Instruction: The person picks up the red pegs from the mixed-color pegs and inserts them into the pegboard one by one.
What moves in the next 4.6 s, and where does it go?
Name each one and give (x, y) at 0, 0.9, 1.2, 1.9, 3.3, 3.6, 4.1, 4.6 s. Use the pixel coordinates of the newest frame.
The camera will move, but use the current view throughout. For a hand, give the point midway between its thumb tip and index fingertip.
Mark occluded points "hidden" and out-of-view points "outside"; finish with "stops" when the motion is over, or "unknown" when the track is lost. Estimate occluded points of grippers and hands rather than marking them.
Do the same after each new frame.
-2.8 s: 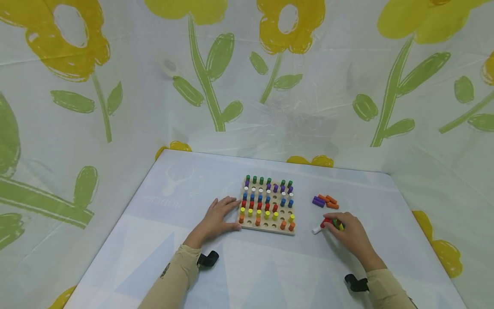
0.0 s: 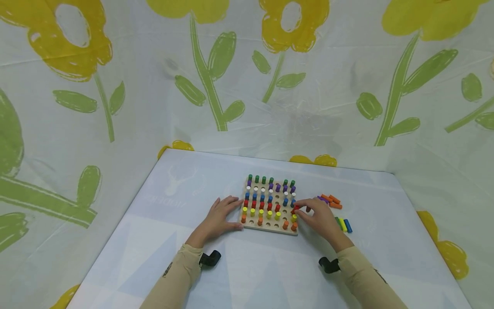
red peg: (296, 209) (288, 207) stops

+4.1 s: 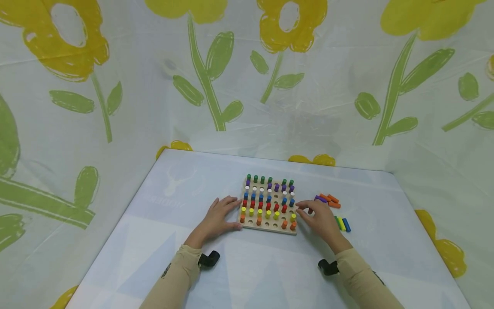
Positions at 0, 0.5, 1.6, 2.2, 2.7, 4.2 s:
right hand: (296, 210) (300, 211) (306, 216) (311, 218) (316, 219) (326, 224)

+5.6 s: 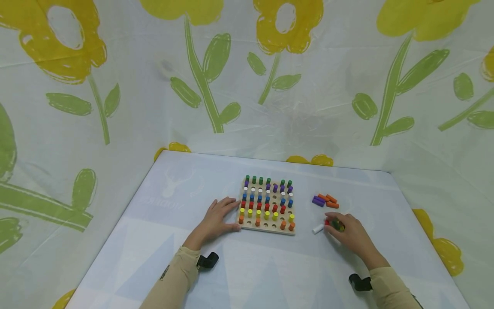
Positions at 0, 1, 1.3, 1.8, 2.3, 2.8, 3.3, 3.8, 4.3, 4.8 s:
red peg: (328, 222) (328, 225) (329, 223) (328, 224) (328, 223) (326, 220) (323, 219) (318, 217) (314, 216) (310, 214)
right hand: (324, 223) (326, 220) (325, 223) (327, 226) (327, 225) (325, 221) (322, 219) (317, 218) (312, 216) (308, 214)

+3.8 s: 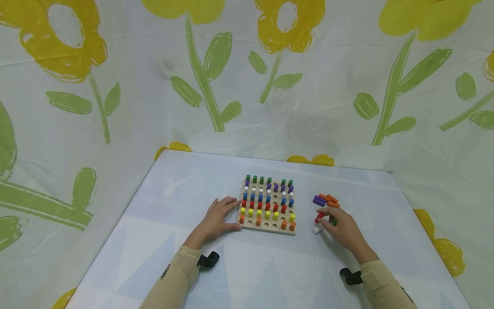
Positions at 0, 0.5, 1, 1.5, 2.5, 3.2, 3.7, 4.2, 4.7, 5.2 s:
red peg: (319, 217) (314, 215) (311, 214) (307, 212) (302, 211) (299, 210) (295, 209) stops
right hand: (317, 218) (313, 216) (309, 214) (305, 213) (298, 212) (296, 211) (294, 210) stops

